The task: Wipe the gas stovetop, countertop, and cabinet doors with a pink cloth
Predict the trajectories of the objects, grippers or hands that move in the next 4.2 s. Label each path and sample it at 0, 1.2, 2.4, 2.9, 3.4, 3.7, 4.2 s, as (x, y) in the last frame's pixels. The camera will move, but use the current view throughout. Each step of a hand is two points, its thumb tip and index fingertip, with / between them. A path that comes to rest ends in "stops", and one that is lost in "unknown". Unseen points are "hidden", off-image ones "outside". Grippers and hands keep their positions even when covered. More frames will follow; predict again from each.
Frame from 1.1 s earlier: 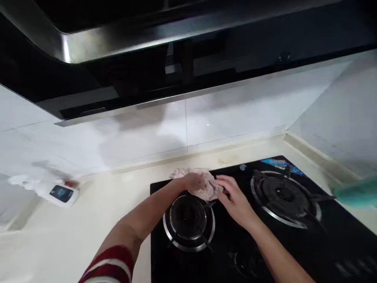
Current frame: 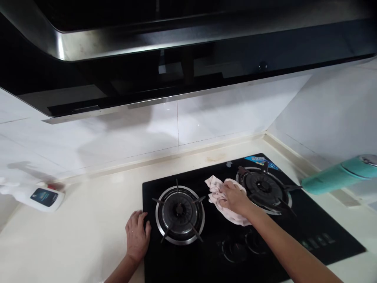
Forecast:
pink cloth: (227, 200) (217, 190) (225, 204) (215, 182) (209, 179) (222, 186) (245, 213)
right hand: (222, 201)/(221, 192) (209, 175)/(215, 169) (223, 211)/(225, 201) (205, 188)/(203, 182) (200, 178)/(201, 169) (214, 188)/(222, 178) (237, 212)/(251, 205)

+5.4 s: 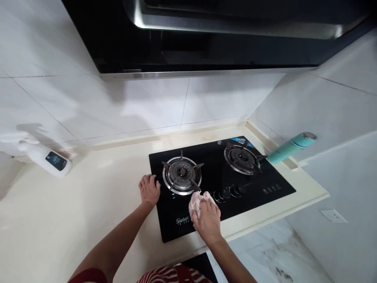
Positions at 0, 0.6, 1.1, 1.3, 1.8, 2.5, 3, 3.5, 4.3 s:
pink cloth: (201, 204) (203, 203) (238, 209) (249, 205) (165, 243) (250, 209) (145, 249) (147, 247) (160, 191)
left hand: (157, 182)/(155, 176) (129, 228)/(129, 218) (122, 241)/(120, 230) (123, 242)/(121, 230) (124, 243)/(121, 231) (126, 244)/(123, 232) (126, 245)/(124, 233) (162, 255)/(152, 238) (168, 202)/(167, 192)
right hand: (195, 212)/(198, 202) (201, 200)/(204, 190) (242, 212)/(241, 202) (249, 208)/(252, 198) (162, 264)/(157, 248) (244, 218)/(249, 209) (143, 266)/(139, 253) (173, 233)/(169, 222) (172, 232)/(171, 222)

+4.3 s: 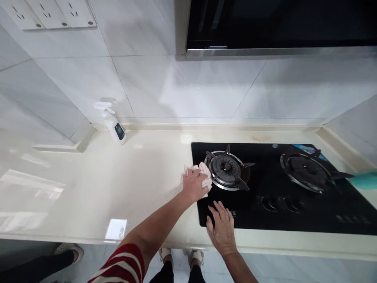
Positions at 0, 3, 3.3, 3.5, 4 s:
pink cloth: (200, 178) (177, 172) (117, 177) (113, 182) (180, 221)
left hand: (207, 190)/(207, 181) (185, 181)/(183, 172) (125, 179)/(120, 171) (124, 182)/(121, 176) (187, 240)/(188, 225)

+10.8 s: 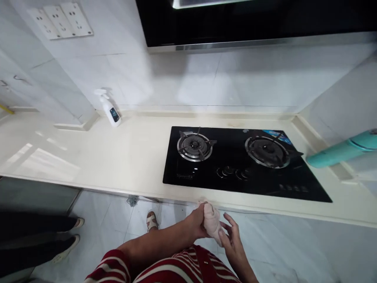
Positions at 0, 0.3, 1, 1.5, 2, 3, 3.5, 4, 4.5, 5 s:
pink cloth: hidden (202, 216) (183, 188) (257, 197) (270, 198) (258, 196) (249, 192) (320, 204) (251, 203) (248, 210)
right hand: (219, 229)/(223, 215) (200, 218)/(200, 203) (174, 198)/(170, 191) (257, 210)/(254, 201) (266, 211)/(263, 199) (252, 206)/(252, 193) (242, 199)/(243, 189) (318, 201)/(332, 205) (249, 203)/(262, 206) (252, 205)/(260, 199)

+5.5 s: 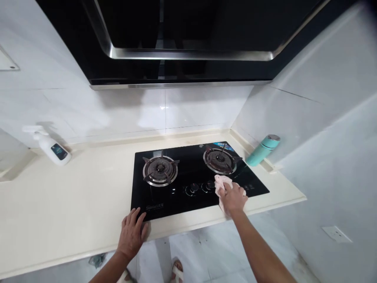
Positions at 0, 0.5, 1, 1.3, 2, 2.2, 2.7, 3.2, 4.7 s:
pink cloth: (227, 193) (193, 219) (194, 180) (192, 179) (197, 204) (201, 194) (202, 169) hidden (180, 211)
right hand: (222, 188)/(223, 186) (197, 208)/(196, 208) (191, 174)/(194, 169) (188, 188)/(193, 178) (199, 207)/(203, 201) (206, 189)/(209, 185) (204, 151)/(206, 148) unknown

